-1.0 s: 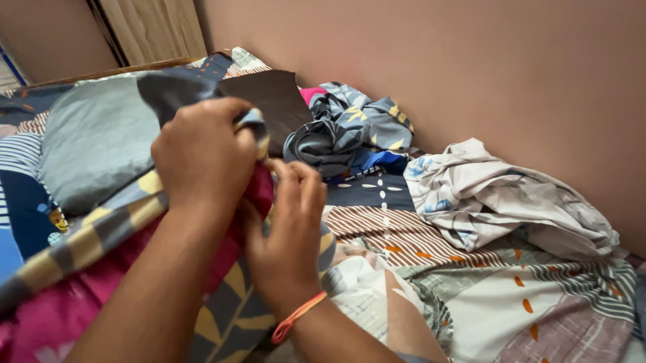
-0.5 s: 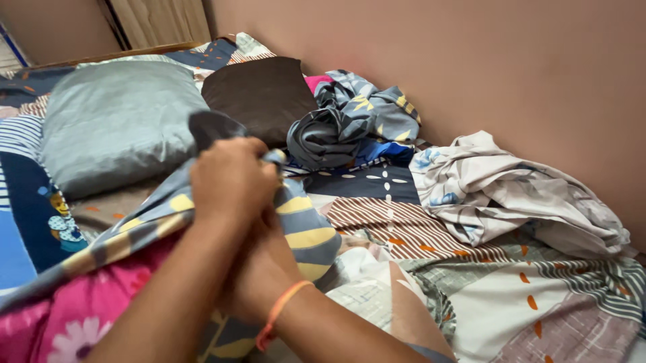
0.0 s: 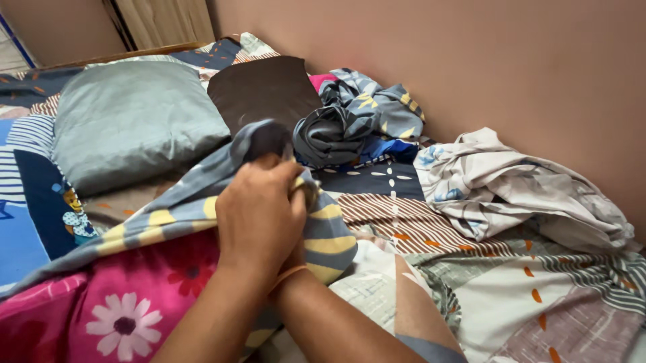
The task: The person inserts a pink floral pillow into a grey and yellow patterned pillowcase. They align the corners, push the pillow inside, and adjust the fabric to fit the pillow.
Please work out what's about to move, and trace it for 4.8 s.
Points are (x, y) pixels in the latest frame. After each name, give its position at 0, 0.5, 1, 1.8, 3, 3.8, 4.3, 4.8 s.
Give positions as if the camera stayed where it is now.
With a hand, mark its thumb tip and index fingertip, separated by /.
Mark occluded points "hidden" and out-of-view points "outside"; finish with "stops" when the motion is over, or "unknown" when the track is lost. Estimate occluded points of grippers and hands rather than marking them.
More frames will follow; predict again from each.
pink floral pillow: (161, 292) (214, 285) (219, 289) (224, 289) (134, 302) (226, 269) (140, 299) (172, 302)
grey and yellow patterned pillowcase: (202, 207) (253, 204) (248, 225) (263, 244) (276, 271) (251, 285) (212, 226) (206, 219)
left hand: (300, 186)/(300, 169) (266, 127)/(241, 142) (249, 152)/(230, 167) (228, 157)/(215, 166) (255, 167)/(256, 167) (238, 148)/(237, 143) (290, 154)/(287, 155) (296, 188)/(289, 166)
right hand: (233, 232)/(246, 191) (259, 194)/(257, 189) (264, 208)/(258, 193) (268, 210)/(287, 193) (270, 225)/(271, 202) (253, 227)/(246, 203) (261, 236)/(254, 211) (265, 228)/(268, 199)

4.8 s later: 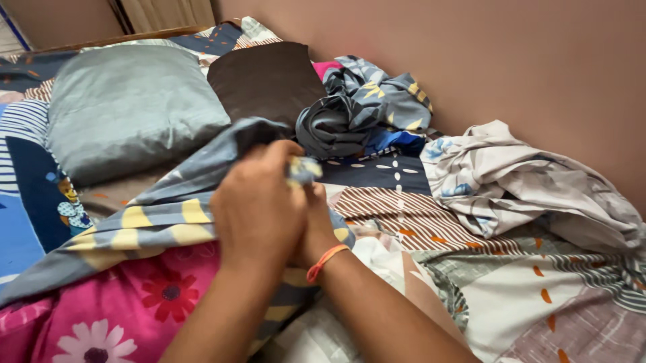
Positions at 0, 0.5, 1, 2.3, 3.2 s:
pink floral pillow: (167, 297) (137, 314) (166, 336) (181, 295) (200, 290)
grey and yellow patterned pillowcase: (202, 212) (256, 252) (201, 222) (195, 225) (203, 220)
left hand: (300, 181)/(293, 157) (234, 204)/(230, 181) (176, 256)/(161, 214) outside outside
right hand: (265, 221)/(269, 190) (273, 199)/(283, 187) (191, 267)/(201, 221) outside/(39, 332) (91, 271)/(90, 258)

